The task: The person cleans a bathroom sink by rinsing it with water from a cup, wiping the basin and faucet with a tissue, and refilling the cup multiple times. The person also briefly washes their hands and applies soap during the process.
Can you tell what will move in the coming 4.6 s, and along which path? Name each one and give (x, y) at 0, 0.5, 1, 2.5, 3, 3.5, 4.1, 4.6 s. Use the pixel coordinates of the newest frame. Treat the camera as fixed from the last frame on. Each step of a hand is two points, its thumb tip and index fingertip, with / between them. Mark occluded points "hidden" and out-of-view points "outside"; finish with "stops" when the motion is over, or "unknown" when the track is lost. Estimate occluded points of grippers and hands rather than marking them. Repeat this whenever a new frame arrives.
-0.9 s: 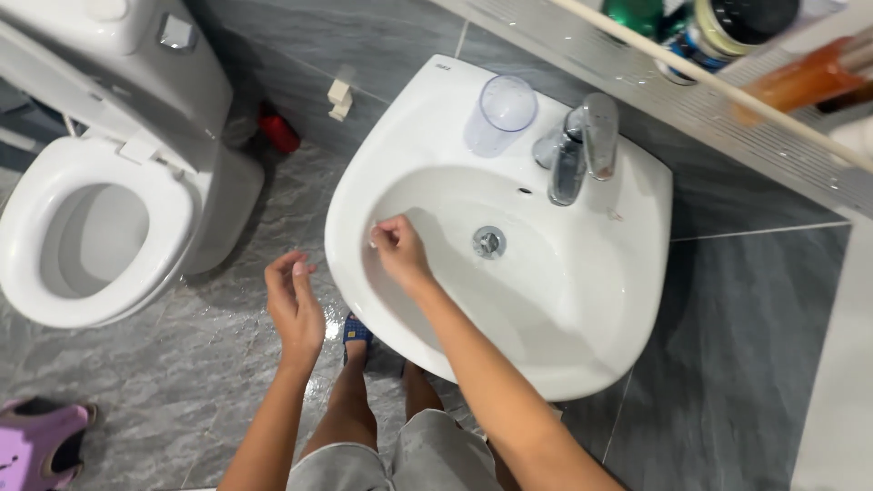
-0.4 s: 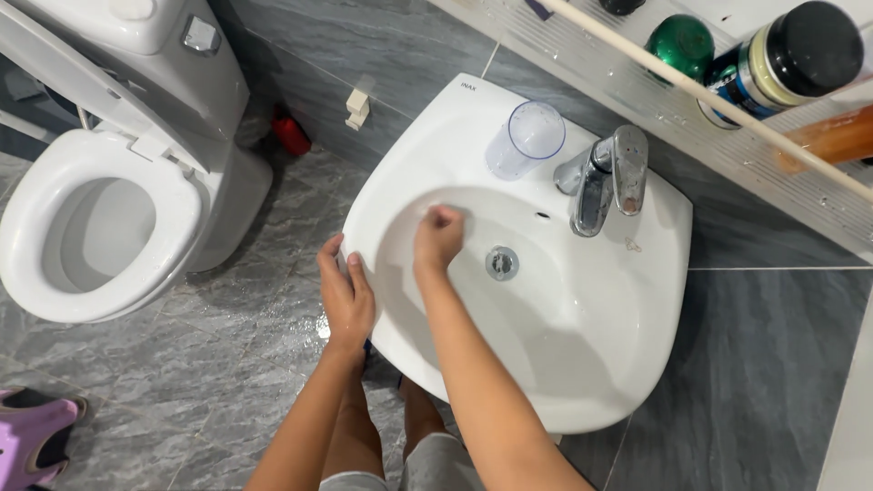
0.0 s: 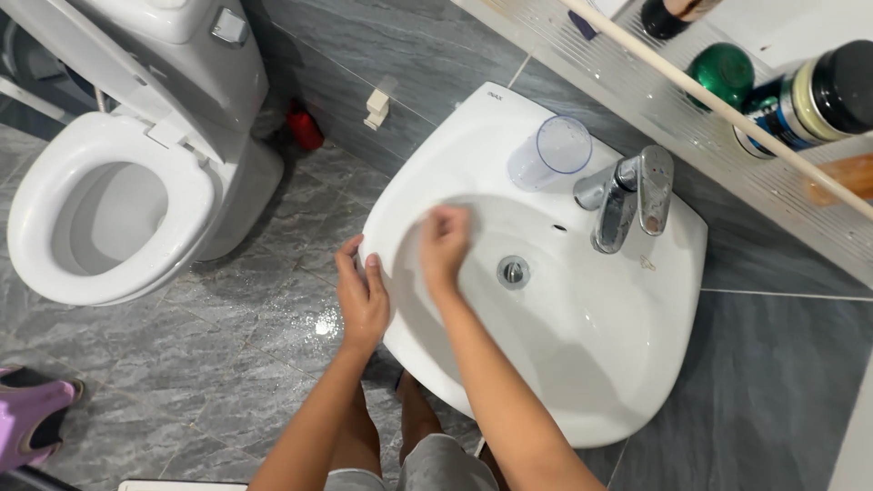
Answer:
white cotton pad: (439, 218) (474, 212) (435, 240) (431, 218) (495, 254) (470, 275) (421, 244) (429, 228)
left hand: (372, 255)/(360, 237) (374, 256)/(363, 239) (372, 256)/(360, 238) (423, 204)/(425, 208) (491, 257)/(487, 240) (464, 288)/(478, 261) (390, 209)/(371, 188) (391, 203)/(376, 189)
right hand: (433, 217)/(436, 216) (468, 213)/(475, 213) (435, 238)/(439, 239) (447, 228)/(447, 211) (490, 265)/(495, 251) (479, 273)/(468, 269) (424, 256)/(423, 252) (438, 232)/(437, 232)

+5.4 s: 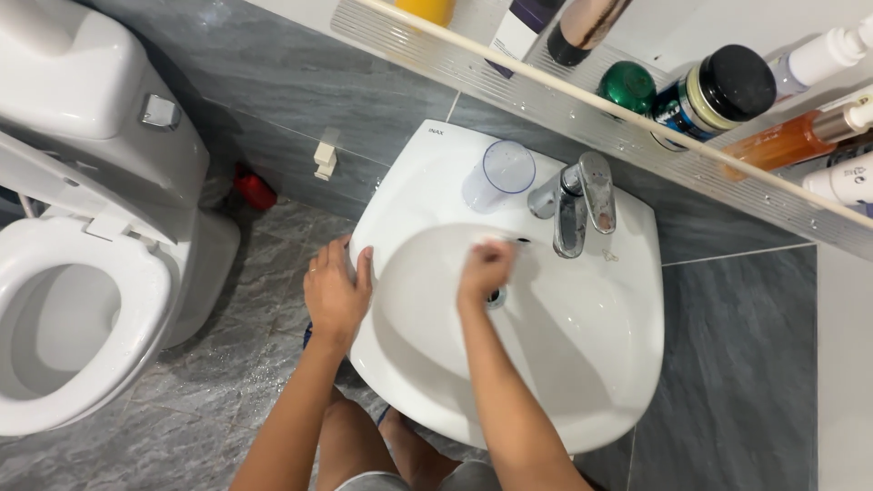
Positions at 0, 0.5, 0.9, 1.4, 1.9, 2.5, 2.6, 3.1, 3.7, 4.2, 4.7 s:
white cotton pad: (484, 250) (421, 259) (537, 368) (424, 254) outside hidden hidden outside (514, 275) (521, 255) (527, 251)
chrome faucet lever: (597, 191) (597, 191) (597, 191) (597, 191) hidden hidden hidden hidden (565, 195) (568, 181) (566, 179)
right hand: (476, 246)/(479, 247) (426, 257)/(427, 259) (538, 382)/(539, 376) (420, 256)/(427, 263) outside unknown

